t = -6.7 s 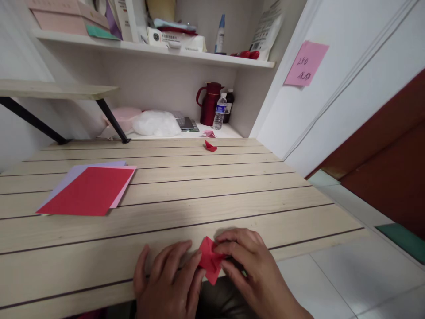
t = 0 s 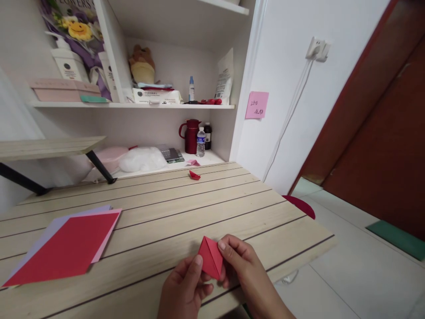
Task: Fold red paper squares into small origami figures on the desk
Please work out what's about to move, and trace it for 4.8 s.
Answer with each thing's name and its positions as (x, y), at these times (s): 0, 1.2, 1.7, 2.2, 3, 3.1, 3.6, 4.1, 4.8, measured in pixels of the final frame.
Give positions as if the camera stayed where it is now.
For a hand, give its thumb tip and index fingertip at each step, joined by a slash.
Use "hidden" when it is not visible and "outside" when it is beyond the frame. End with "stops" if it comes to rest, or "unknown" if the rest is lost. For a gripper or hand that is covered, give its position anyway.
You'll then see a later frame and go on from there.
folded red origami paper: (211, 258) (212, 246) (226, 229) (208, 256) (201, 248) (202, 249) (206, 257) (210, 261) (209, 259)
left hand: (206, 253)/(204, 263) (205, 246)/(199, 257) (209, 250)/(203, 250) (205, 246)/(206, 251) (197, 240)/(200, 246) (197, 238)/(202, 246) (202, 243)/(201, 259) (204, 248)/(203, 264) (204, 248)/(203, 257)
right hand: (219, 239)/(218, 260) (220, 233)/(219, 254) (231, 223)/(232, 240) (212, 239)/(220, 260) (214, 248)/(214, 239) (212, 251)/(213, 238) (212, 253)/(211, 258) (211, 248)/(215, 258) (215, 261)/(203, 245)

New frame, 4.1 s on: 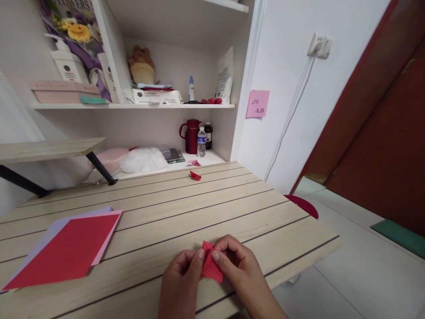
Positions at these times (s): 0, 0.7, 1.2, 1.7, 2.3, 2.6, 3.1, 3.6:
folded red origami paper: (211, 263) (211, 261) (210, 257) (211, 257) (202, 271) (197, 266) (196, 276) (201, 265)
left hand: (206, 250)/(204, 266) (205, 250)/(204, 259) (204, 247)/(206, 253) (203, 249)/(205, 255) (186, 268)/(181, 256) (183, 284)/(180, 261) (178, 282)/(187, 256) (187, 274)/(193, 261)
right hand: (212, 250)/(216, 261) (216, 264)/(204, 247) (217, 262)/(212, 247) (219, 255)/(219, 249) (218, 271)/(211, 270) (206, 262)/(208, 268) (200, 293)/(196, 267) (212, 272)/(204, 259)

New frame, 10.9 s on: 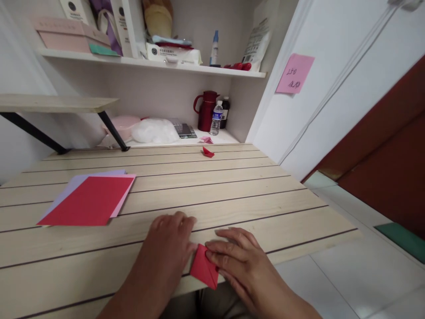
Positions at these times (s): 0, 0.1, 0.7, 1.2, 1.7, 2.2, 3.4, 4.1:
folded red origami paper: (205, 266) (205, 266) (209, 265) (207, 270) (205, 262) (203, 258) (204, 259) (200, 256)
left hand: (189, 245)/(198, 235) (184, 238)/(195, 226) (192, 288)/(208, 271) (199, 285)/(206, 273) (197, 278)/(206, 267) (197, 264)/(192, 267) (193, 260)/(192, 258) (170, 276)/(175, 250)
right hand: (220, 266)/(206, 260) (220, 266)/(205, 258) (223, 272)/(207, 256) (218, 283)/(213, 278) (216, 279)/(211, 272) (215, 256)/(214, 263) (209, 252)/(217, 258) (211, 250)/(214, 253)

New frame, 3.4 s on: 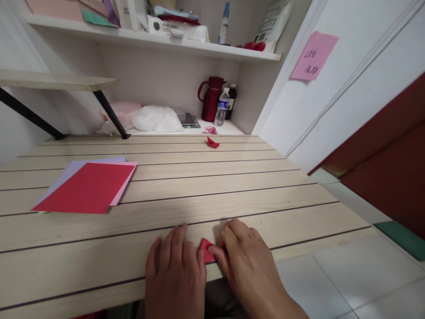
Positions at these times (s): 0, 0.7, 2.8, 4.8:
folded red origami paper: (207, 252) (203, 248) (208, 262) (230, 251)
left hand: (195, 252)/(194, 250) (171, 268)/(177, 243) (197, 281)/(204, 259) (233, 243)/(229, 244)
right hand: (213, 244)/(221, 251) (214, 242)/(217, 246) (229, 274)/(215, 265) (237, 239)/(231, 234)

